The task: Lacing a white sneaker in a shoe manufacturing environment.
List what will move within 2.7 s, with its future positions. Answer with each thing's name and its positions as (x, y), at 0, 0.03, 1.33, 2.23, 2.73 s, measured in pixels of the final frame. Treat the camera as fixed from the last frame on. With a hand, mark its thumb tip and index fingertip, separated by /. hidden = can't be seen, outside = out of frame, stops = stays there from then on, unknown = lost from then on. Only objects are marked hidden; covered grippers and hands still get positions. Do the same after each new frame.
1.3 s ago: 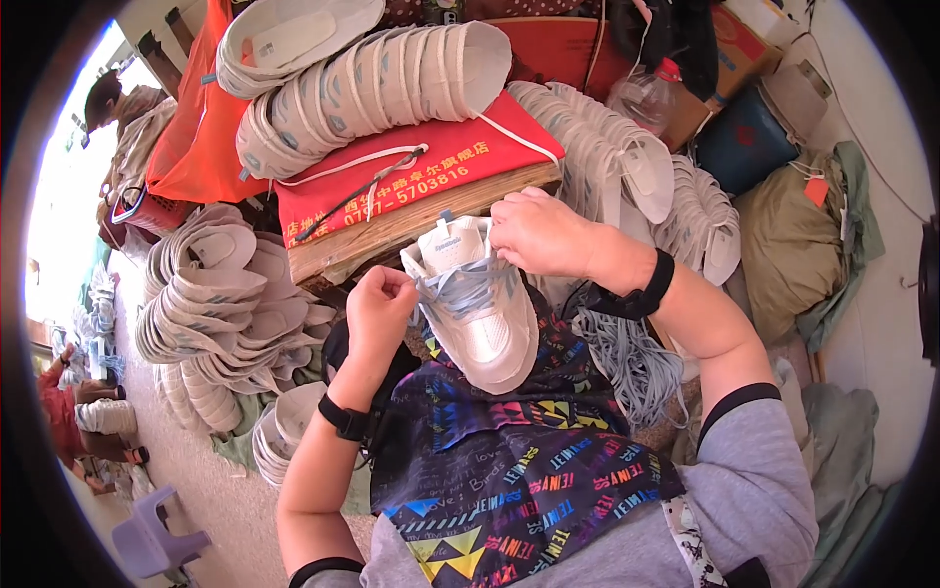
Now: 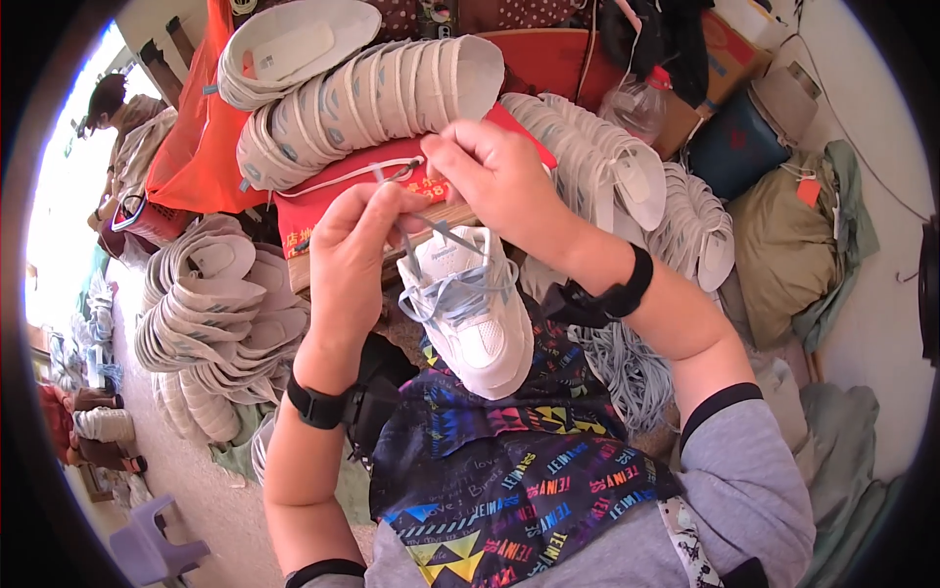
left hand: (397, 189)/(417, 198) (384, 188)/(406, 195) (395, 291)/(394, 254) (408, 281)/(414, 258) (417, 283)/(412, 279)
right hand: (431, 163)/(432, 178) (435, 160)/(434, 179) (503, 257)/(506, 266) (501, 256)/(491, 241) (490, 261)/(493, 254)

